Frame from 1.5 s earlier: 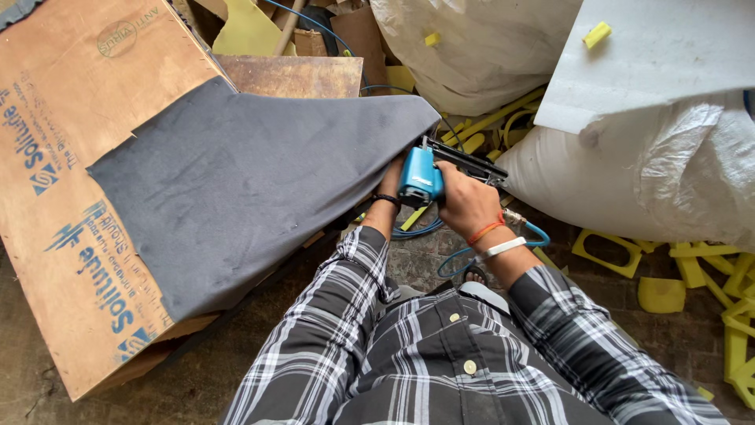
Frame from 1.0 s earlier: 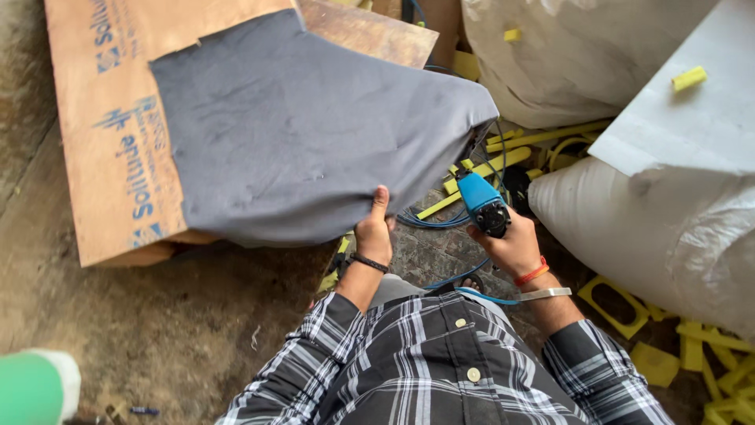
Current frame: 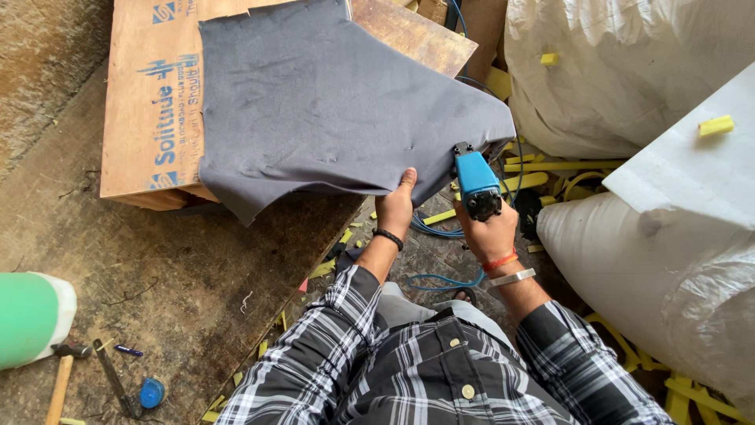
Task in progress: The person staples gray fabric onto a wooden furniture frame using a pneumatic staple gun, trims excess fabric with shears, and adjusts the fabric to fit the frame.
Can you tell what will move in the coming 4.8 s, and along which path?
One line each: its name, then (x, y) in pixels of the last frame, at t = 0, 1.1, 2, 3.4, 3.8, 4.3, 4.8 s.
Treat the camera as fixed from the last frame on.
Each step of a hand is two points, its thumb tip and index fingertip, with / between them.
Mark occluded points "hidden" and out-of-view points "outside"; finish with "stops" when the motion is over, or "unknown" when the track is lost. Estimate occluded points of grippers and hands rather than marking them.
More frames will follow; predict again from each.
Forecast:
blue pneumatic staple gun: (477, 181) (413, 201) (427, 189) (327, 189) (318, 188) (273, 209) (257, 191)
large gray upholstery fabric: (330, 106) (334, 112) (333, 114) (288, 102) (294, 103) (313, 93) (324, 77)
left hand: (413, 171)/(411, 179) (403, 169)/(398, 172) (288, 125)/(303, 139) (243, 181)/(259, 185) (221, 191)/(234, 193) (254, 173)/(252, 178) (260, 164)/(258, 166)
right hand: (456, 203)/(468, 202) (417, 225)/(421, 189) (420, 212)/(432, 203) (331, 211)/(332, 184) (308, 211)/(320, 202) (279, 230)/(273, 193) (270, 212)/(262, 178)

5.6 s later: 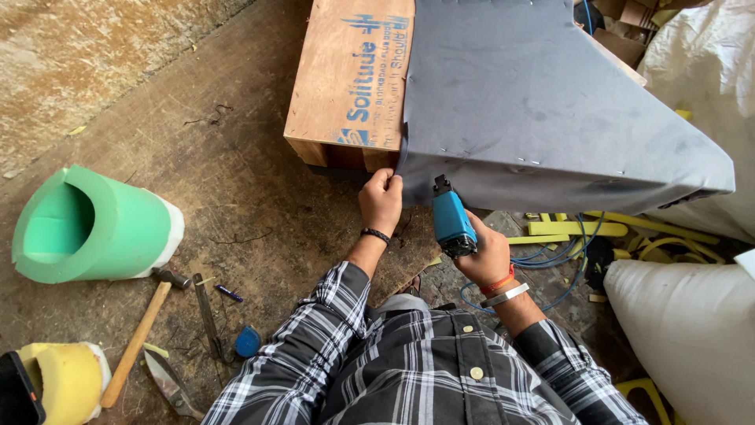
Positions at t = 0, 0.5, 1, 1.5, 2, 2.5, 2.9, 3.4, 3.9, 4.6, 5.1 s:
blue pneumatic staple gun: (452, 217) (439, 203) (424, 194) (392, 198) (387, 195) (378, 195) (376, 199) (377, 199) (453, 222) (651, 306) outside
large gray upholstery fabric: (531, 112) (528, 109) (518, 107) (510, 113) (511, 112) (508, 111) (511, 111) (508, 108) (511, 105) (516, 106) (538, 105)
left hand: (399, 173)/(396, 171) (393, 159)/(390, 173) (391, 153)/(387, 164) (385, 157)/(379, 172) (382, 158)/(380, 172) (379, 164)/(381, 172) (378, 168)/(379, 172) (377, 167)/(380, 170) (377, 165)/(378, 181) (574, 176)/(568, 115) (659, 235)/(635, 227)
right hand: (456, 244)/(459, 207) (436, 227)/(442, 197) (408, 215)/(419, 200) (385, 220)/(397, 187) (379, 216)/(395, 184) (367, 217)/(390, 181) (376, 213)/(394, 179) (375, 211)/(392, 182) (450, 248)/(459, 208) (664, 349)/(667, 284) outside

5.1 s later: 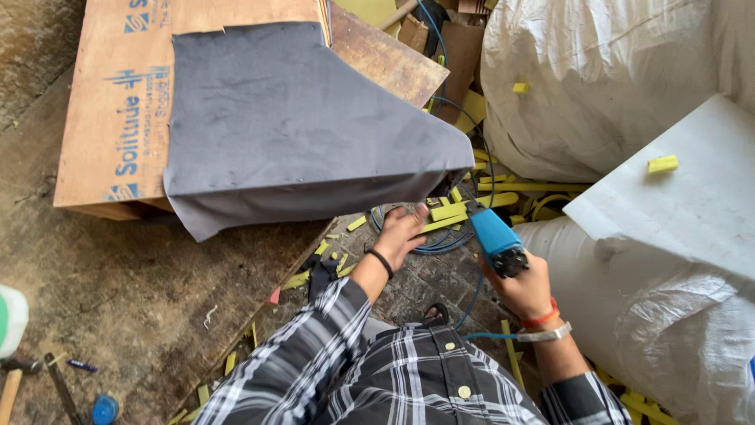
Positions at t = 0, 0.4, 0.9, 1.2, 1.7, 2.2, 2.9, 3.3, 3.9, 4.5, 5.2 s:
blue pneumatic staple gun: (497, 238) (480, 223) (447, 213) (442, 215) (430, 218) (415, 220) (495, 146) (261, 106) (312, 203) (435, 216) (424, 215)
large gray upholstery fabric: (289, 124) (288, 123) (290, 130) (291, 125) (290, 125) (292, 128) (276, 118) (276, 118) (276, 118) (271, 128) (276, 125)
left hand: (423, 210)/(413, 207) (427, 181)/(417, 186) (416, 179)/(410, 185) (415, 181)/(408, 189) (410, 181)/(408, 192) (404, 192)/(411, 194) (396, 246)/(401, 252) (277, 253)/(290, 256) (244, 212)/(244, 199) (405, 179)/(420, 145) (386, 164)/(408, 134)
right hand: (482, 263)/(489, 252) (464, 242)/(471, 232) (434, 228)/(446, 215) (425, 229)/(439, 218) (421, 230)/(430, 215) (406, 230)/(413, 214) (498, 186)/(499, 137) (288, 131)/(240, 102) (337, 225)/(320, 180) (414, 234)/(420, 233) (409, 229)/(421, 227)

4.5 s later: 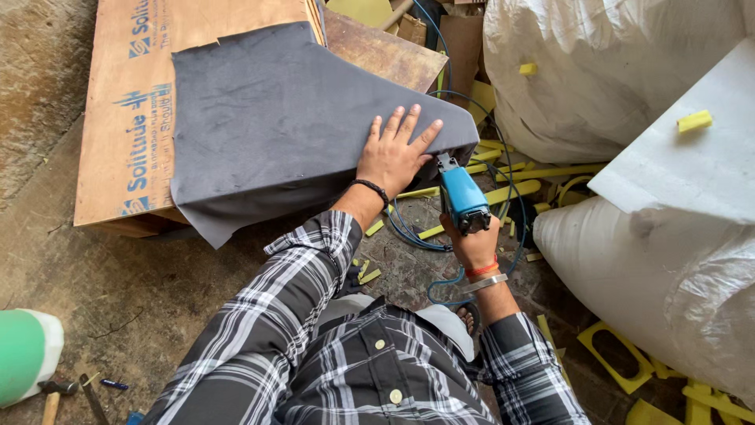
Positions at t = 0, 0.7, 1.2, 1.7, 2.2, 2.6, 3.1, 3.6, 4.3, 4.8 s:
blue pneumatic staple gun: (464, 195) (452, 195) (521, 217) (481, 72) (210, 108) (186, 98) (199, 101) stops
brass-handled shears: outside outside outside outside outside outside outside (141, 273) (444, 148) (550, 150)
left hand: (428, 160)/(440, 122) (407, 148)/(426, 114) (416, 172)/(451, 140) (369, 251)/(369, 234) (239, 299)/(233, 291) (94, 357)/(80, 359) outside (163, 290)/(153, 279) (464, 159)/(454, 150) (446, 145)/(452, 155)
right hand: (443, 216)/(450, 215) (437, 212)/(450, 208) (501, 239)/(513, 233) (503, 102)/(480, 57) (245, 116)/(201, 105) (223, 113)/(187, 97) (235, 115)/(200, 98) (214, 218)/(196, 213) (494, 204)/(487, 198) (595, 169)/(599, 167)

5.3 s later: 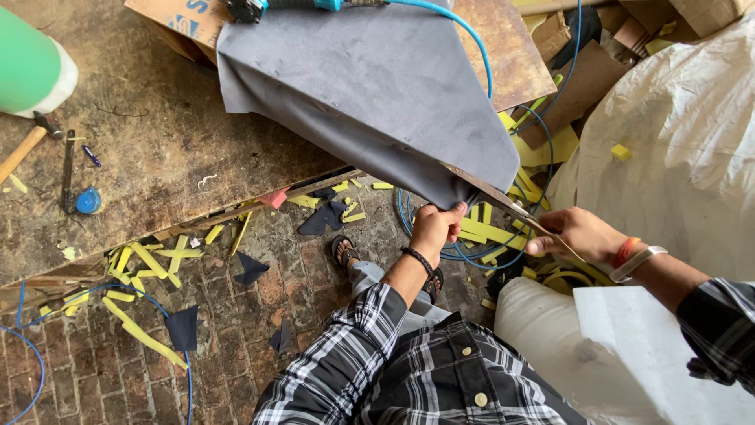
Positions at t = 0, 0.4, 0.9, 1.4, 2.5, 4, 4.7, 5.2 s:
large gray upholstery fabric: (372, 89) (373, 84) (371, 84) (380, 71) (393, 69) (383, 43) (377, 46) (377, 46)
brass-handled shears: (514, 209) (497, 195) (467, 182) (442, 179) (400, 154) (276, 79) (276, 111) (316, 141)
gray fabric offcut strip: hidden hidden hidden hidden (339, 146) (301, 144) (278, 190) (318, 190)
left hand: (464, 204)/(460, 222) (462, 210)/(458, 222) (459, 219)/(454, 226) (454, 237)/(451, 226) (325, 132)/(333, 131) (334, 181)/(331, 181) (283, 198)/(271, 194) (309, 201)/(299, 194)
right hand: (527, 248)/(547, 248) (513, 232)/(526, 234) (481, 208)/(510, 221) (452, 211)/(471, 217) (410, 177)/(437, 195) (279, 102)/(319, 115) (275, 142)/(303, 156) (307, 178)/(333, 184)

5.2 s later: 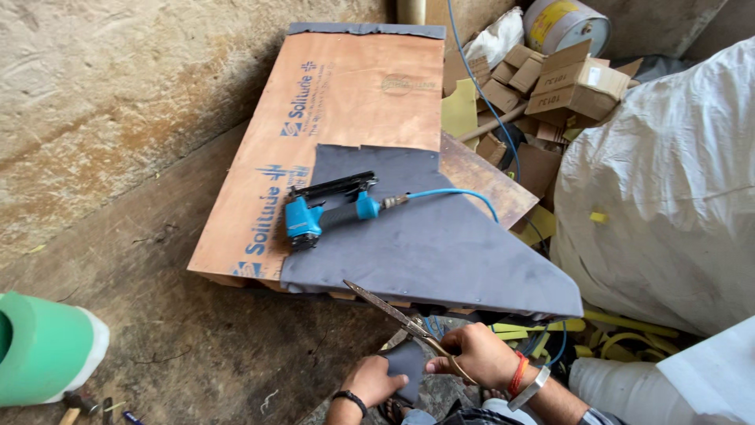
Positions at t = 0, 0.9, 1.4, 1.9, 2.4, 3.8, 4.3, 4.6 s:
blue pneumatic staple gun: (328, 210) (328, 210) (328, 210) (328, 210) (328, 210) (484, 191) (494, 190) (540, 169)
large gray upholstery fabric: (407, 230) (407, 230) (407, 230) (407, 230) (407, 230) (389, 225) (383, 221) (355, 210)
plywood furniture frame: (336, 142) (336, 142) (336, 142) (336, 142) (336, 142) (352, 153) (354, 139) (334, 116)
brass-handled shears: (410, 327) (459, 313) (368, 362) (219, 400) (175, 412) stops
gray fabric offcut strip: (403, 366) (433, 381) outside hidden hidden hidden hidden hidden
left hand: (403, 381)/(384, 376) (431, 376)/(425, 386) outside outside outside (575, 300)/(547, 291) (561, 282)/(545, 276) (514, 267)/(508, 274)
right hand: (425, 370)/(444, 363) (502, 347)/(521, 344) (400, 389)/(413, 381) outside/(241, 414) (259, 303)/(253, 287) (492, 222)/(494, 211) (463, 197)/(461, 177) (412, 138)/(420, 101)

